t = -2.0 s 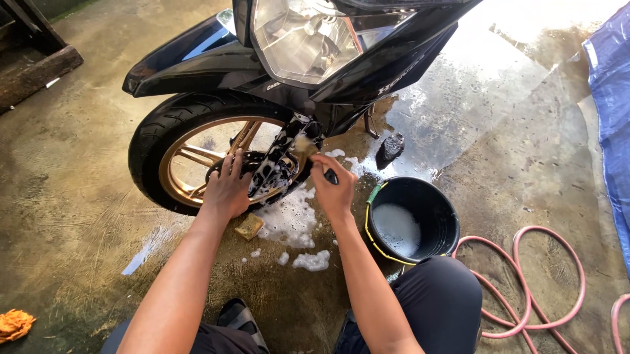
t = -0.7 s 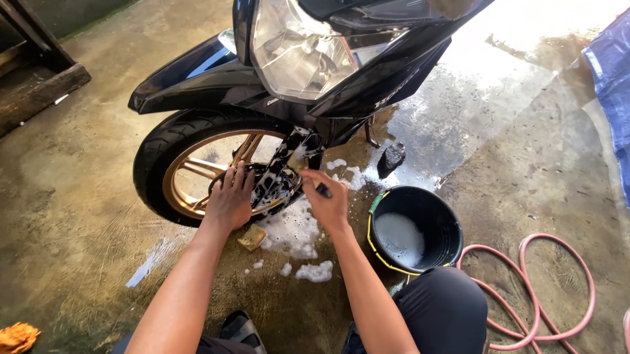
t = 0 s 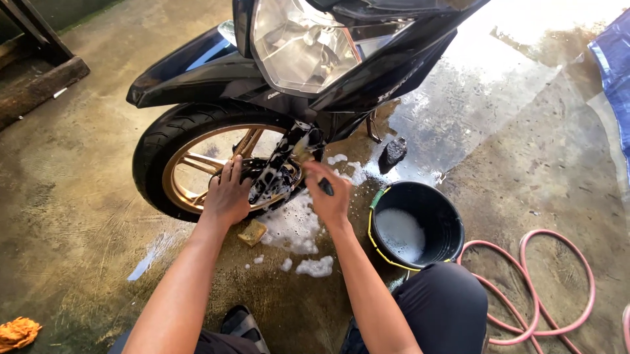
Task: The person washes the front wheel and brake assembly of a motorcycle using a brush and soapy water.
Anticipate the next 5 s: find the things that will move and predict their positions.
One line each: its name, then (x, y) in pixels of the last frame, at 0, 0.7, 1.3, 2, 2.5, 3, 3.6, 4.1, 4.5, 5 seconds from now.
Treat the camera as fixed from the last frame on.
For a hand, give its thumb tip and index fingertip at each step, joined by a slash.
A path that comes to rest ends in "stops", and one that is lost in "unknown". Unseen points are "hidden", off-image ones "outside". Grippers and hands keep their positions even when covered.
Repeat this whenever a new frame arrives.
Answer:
paintbrush with black handle: (309, 164) (306, 165) (310, 163) (310, 162) (298, 173) (315, 162) (304, 166) stops
right hand: (316, 170)/(313, 161) (314, 170)/(309, 164) (310, 172)/(304, 166) (312, 170)/(306, 163) (305, 175)/(298, 164) (312, 172)/(306, 165) (309, 172)/(303, 164) (304, 170)/(299, 169) (308, 172)/(301, 166) (303, 174)/(297, 166)

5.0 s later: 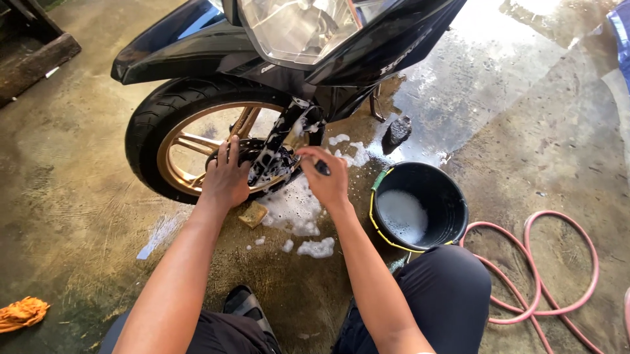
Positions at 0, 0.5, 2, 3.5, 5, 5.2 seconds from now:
paintbrush with black handle: (302, 148) (304, 134) (296, 137) (285, 151) (266, 178) (267, 179)
left hand: (240, 176)/(242, 169) (239, 174)/(240, 168) (240, 175)/(241, 168) (243, 171)/(244, 166) (231, 159)/(237, 139) (232, 162)/(239, 139)
right hand: (302, 157)/(296, 149) (302, 152)/(297, 146) (301, 152)/(297, 144) (292, 162)/(286, 156) (270, 186)/(265, 178) (270, 187)/(264, 180)

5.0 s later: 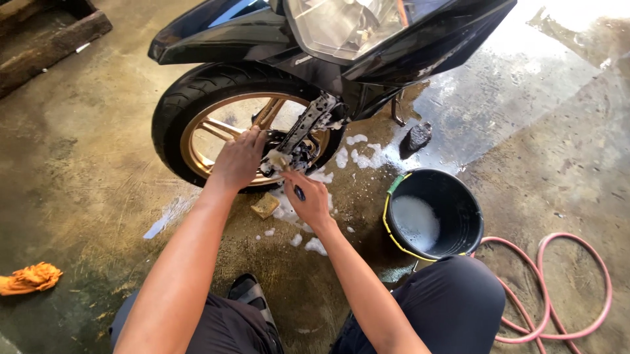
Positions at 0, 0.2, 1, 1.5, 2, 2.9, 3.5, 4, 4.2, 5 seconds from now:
paintbrush with black handle: (286, 171) (287, 173) (292, 163) (315, 144) (332, 127) (319, 138) (311, 147) (300, 154) (298, 160) (287, 169)
left hand: (253, 149)/(261, 129) (253, 152)/(262, 130) (256, 155)/(262, 130) (255, 156)/(264, 130) (257, 156)/(265, 132) (257, 158)/(266, 135) (258, 158)/(267, 137) (263, 156)/(265, 151) (264, 157)/(261, 160) (258, 160)/(258, 159)
right hand: (289, 180)/(285, 171) (289, 180)/(284, 173) (296, 172)/(292, 163) (314, 157)/(310, 150) (327, 147)/(326, 139) (320, 152)/(318, 142) (312, 161)/(307, 156) (301, 165)/(297, 160) (298, 171)/(293, 166) (289, 180)/(284, 175)

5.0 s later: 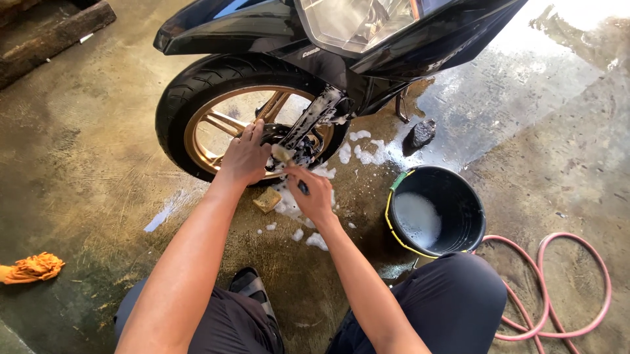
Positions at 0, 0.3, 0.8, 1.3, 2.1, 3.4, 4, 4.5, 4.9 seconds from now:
paintbrush with black handle: (290, 165) (289, 175) (293, 168) (303, 154) (318, 130) (336, 132) (336, 130) (334, 129) (328, 137)
left hand: (260, 155)/(260, 154) (260, 155)/(258, 156) (262, 154)/(260, 154) (265, 148)/(263, 146) (260, 151)/(275, 124) stops
right hand: (292, 176)/(286, 171) (291, 184)/(285, 179) (294, 178)/(288, 172) (303, 167)/(298, 160) (321, 146)/(318, 138) (335, 145)/(334, 134) (336, 144)/(332, 136) (330, 146)/(327, 139) (327, 148)/(324, 140)

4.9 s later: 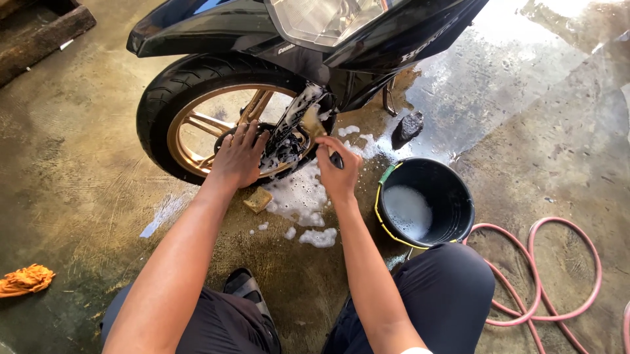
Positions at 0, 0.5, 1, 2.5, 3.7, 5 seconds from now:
paintbrush with black handle: (319, 135) (321, 134) (327, 132) (319, 136) (316, 137) (306, 147)
right hand: (319, 146)/(315, 138) (322, 146)/(318, 139) (325, 145)/(321, 137) (325, 145)/(322, 139) (319, 147)/(314, 142) (308, 158)/(304, 149)

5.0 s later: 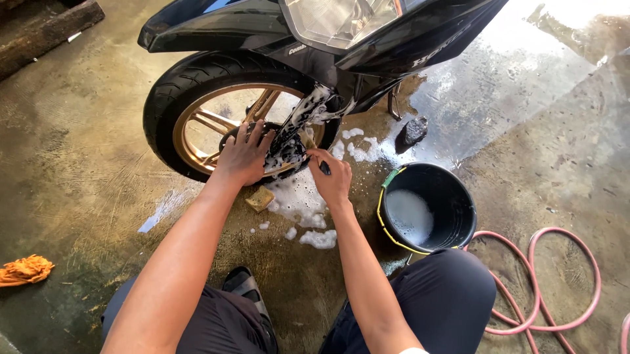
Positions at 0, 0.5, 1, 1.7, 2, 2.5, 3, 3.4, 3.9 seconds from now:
paintbrush with black handle: (312, 148) (314, 152) (310, 162) (308, 163) (318, 158) (321, 152) (320, 147) (317, 145) (338, 134)
right hand: (313, 159)/(310, 150) (317, 159)/(316, 152) (315, 164)/(311, 157) (311, 162)/(309, 157) (322, 163)/(317, 157) (323, 160)/(318, 153) (329, 154)/(324, 146) (323, 155)/(320, 145) (334, 149)/(332, 138)

